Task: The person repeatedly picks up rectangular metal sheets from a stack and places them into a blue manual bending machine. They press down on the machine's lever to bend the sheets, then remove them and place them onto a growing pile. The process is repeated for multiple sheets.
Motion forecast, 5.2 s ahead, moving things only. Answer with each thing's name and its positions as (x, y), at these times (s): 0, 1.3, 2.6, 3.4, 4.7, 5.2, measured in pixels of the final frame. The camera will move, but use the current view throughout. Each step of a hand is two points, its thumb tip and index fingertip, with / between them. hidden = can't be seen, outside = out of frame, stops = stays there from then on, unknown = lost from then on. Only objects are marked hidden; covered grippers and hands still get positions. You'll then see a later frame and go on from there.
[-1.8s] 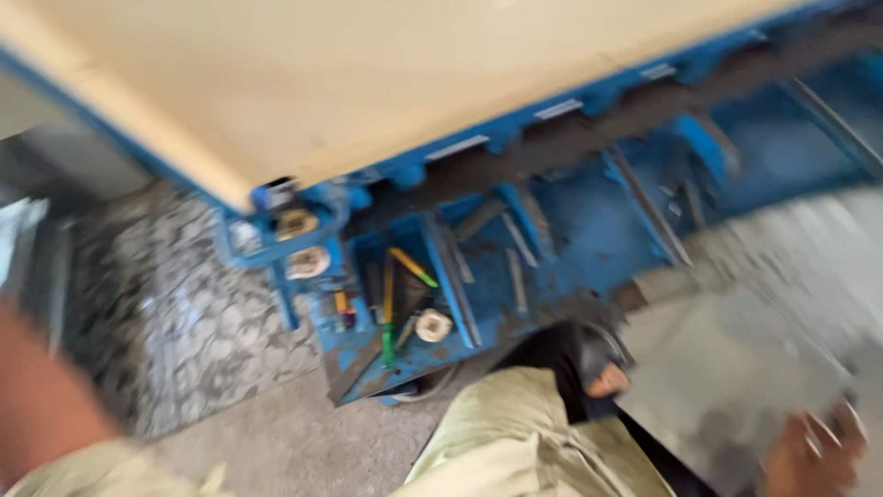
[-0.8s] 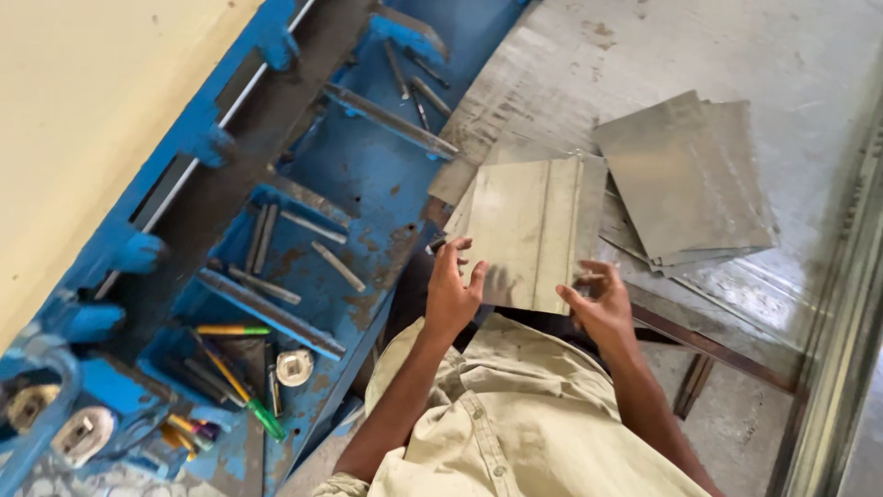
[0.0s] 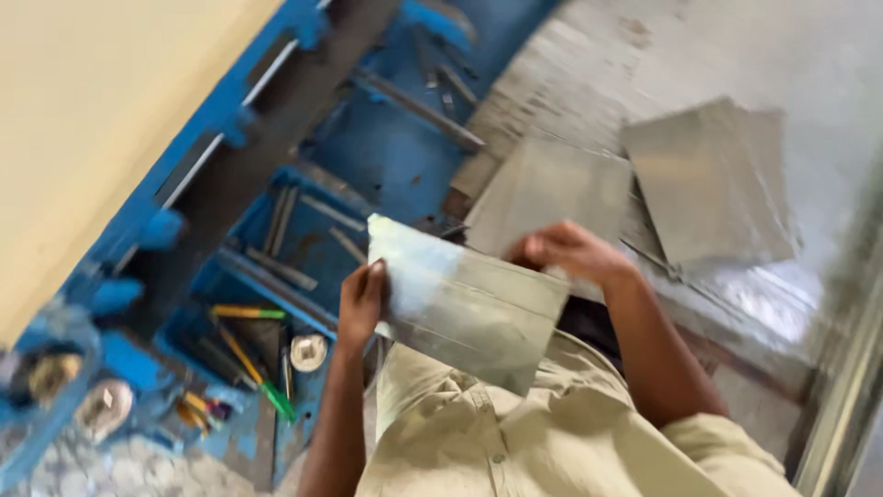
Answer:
rectangular metal sheet: (466, 304) (418, 266) (329, 123) (325, 111) (322, 119) (319, 120)
left hand: (379, 267)/(384, 280) (349, 290)/(358, 307) (328, 185)/(320, 189) (313, 176)/(314, 175) (296, 178)/(308, 186) (294, 177)/(305, 177)
right hand: (549, 241)/(540, 251) (533, 227)/(540, 191) (381, 102)/(357, 64) (371, 83)/(363, 59) (371, 93)/(363, 70) (373, 96)/(363, 71)

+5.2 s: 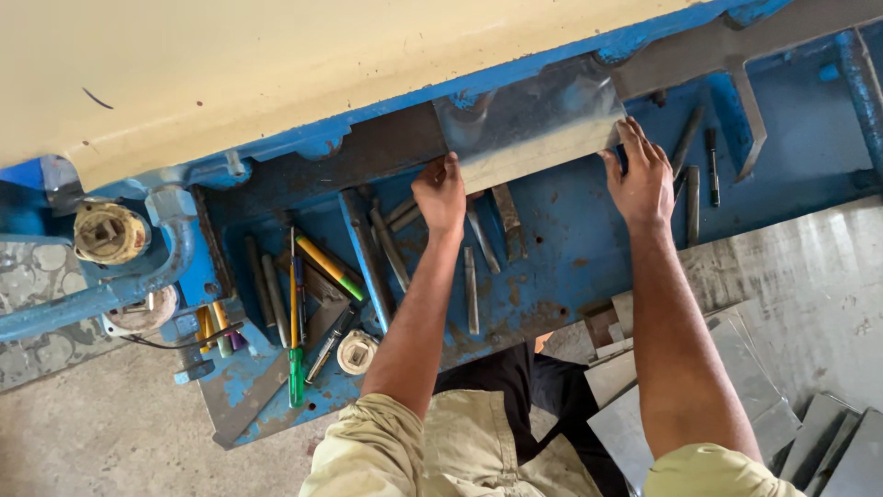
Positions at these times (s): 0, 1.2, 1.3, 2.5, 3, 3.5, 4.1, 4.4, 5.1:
rectangular metal sheet: (530, 124) (531, 123) (527, 125) (513, 128) (509, 136) (519, 272) outside (823, 468) (823, 468)
rectangular metal sheet: (731, 380) (731, 380) (731, 380) (731, 380) (731, 380) (731, 380) (731, 380) (731, 380) (598, 448)
left hand: (450, 155)/(459, 162) (448, 153)/(459, 163) (447, 156)/(459, 164) (443, 155)/(449, 182) (471, 200)/(469, 199) (488, 378)/(493, 358) (610, 440)/(602, 402) (602, 451)/(592, 420) (572, 432)/(575, 375)
right hand: (603, 153)/(622, 122) (600, 152)/(619, 122) (599, 152)/(619, 122) (593, 158)/(612, 128) (598, 194)/(625, 154) (666, 386)/(657, 365) outside outside outside

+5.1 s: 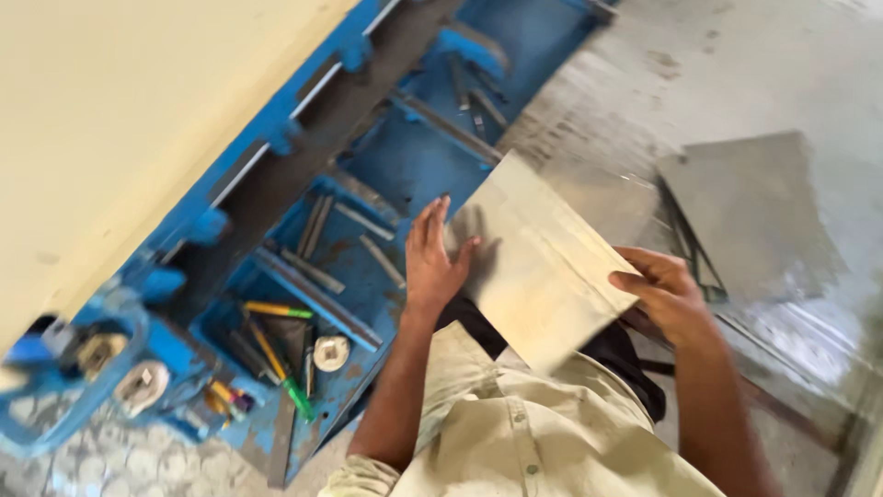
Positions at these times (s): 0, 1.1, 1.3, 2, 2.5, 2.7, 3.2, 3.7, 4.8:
rectangular metal sheet: (541, 262) (385, 174) (378, 155) (373, 130) (370, 132) (370, 132) (364, 137) (364, 134) (370, 125)
left hand: (478, 242)/(451, 209) (341, 196)/(347, 198) (337, 194)/(344, 194) (333, 176)/(342, 173) (329, 173)/(342, 179) (328, 173)/(339, 174) (326, 175)/(337, 176) (325, 173)/(336, 172) (329, 168)/(338, 169)
right hand: (610, 279)/(604, 254) (444, 191)/(414, 157) (433, 142)/(419, 135) (416, 114)/(410, 76) (418, 104)/(408, 81) (417, 102)/(406, 83) (414, 103)/(404, 86) (416, 102)/(404, 83) (417, 95)/(409, 73)

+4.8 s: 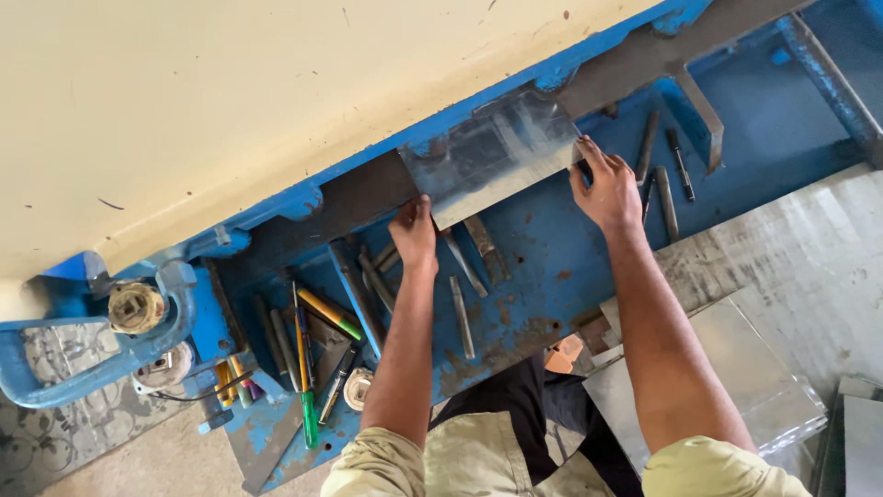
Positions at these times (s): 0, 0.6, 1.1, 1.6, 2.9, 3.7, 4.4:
rectangular metal sheet: (494, 156) (493, 161) (493, 162) (487, 166) (860, 474) (859, 458) (859, 444)
rectangular metal sheet: (717, 387) (717, 387) (717, 387) (717, 387) (717, 387) (717, 387) (690, 389)
left hand: (425, 197)/(433, 200) (425, 200)/(435, 209) (426, 201)/(434, 208) (429, 203)/(438, 210) (649, 469)/(651, 457) (591, 424)/(597, 413) (582, 426)/(586, 415)
right hand: (573, 169)/(581, 140) (574, 172)/(579, 144) (577, 173)/(583, 148) (575, 181)/(582, 156) outside (854, 463)/outside (750, 425)/(785, 427)

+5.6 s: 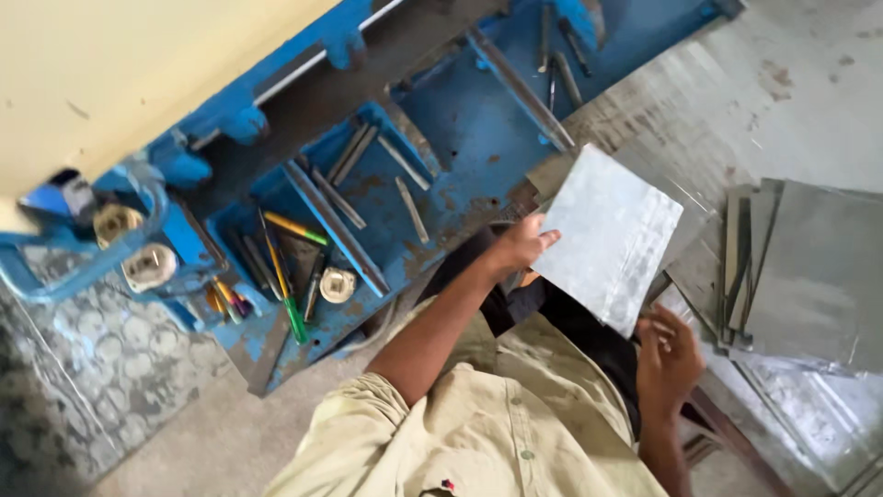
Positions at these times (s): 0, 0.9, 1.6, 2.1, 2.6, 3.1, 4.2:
rectangular metal sheet: (607, 239) (395, 147) (425, 75) (452, 63) (448, 65) (445, 66) (441, 73)
left hand: (560, 229)/(550, 213) (455, 190)/(453, 194) (394, 125)/(372, 124) (409, 113)/(410, 118) (402, 112)/(407, 117) stops
right hand: (641, 311)/(656, 296) (516, 252)/(513, 235) (500, 75)/(484, 58) (511, 65)/(507, 23) (500, 58)/(509, 18) (498, 61)/(508, 20) (497, 63)/(503, 24)

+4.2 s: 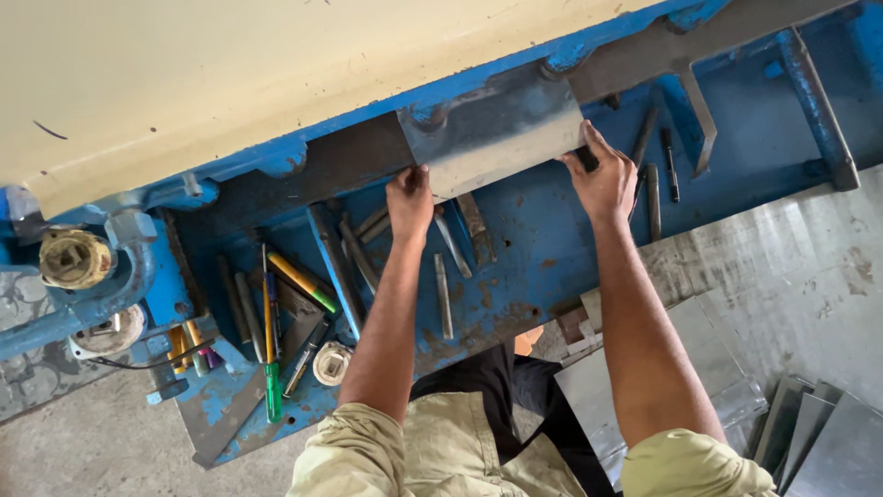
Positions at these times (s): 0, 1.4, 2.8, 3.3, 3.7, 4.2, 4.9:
rectangular metal sheet: (493, 134) (496, 132) (492, 133) (470, 151) (532, 195) (703, 488) outside
left hand: (424, 165)/(431, 170) (426, 163)/(432, 171) (425, 160)/(431, 168) (418, 193)/(417, 185) (464, 212)/(452, 218) (597, 446)/(578, 430) (586, 371)/(582, 344)
right hand: (561, 156)/(588, 118) (561, 157)/(588, 121) (555, 161)/(581, 132) (540, 182)/(564, 145) (604, 231)/(618, 201) outside/(683, 462) outside

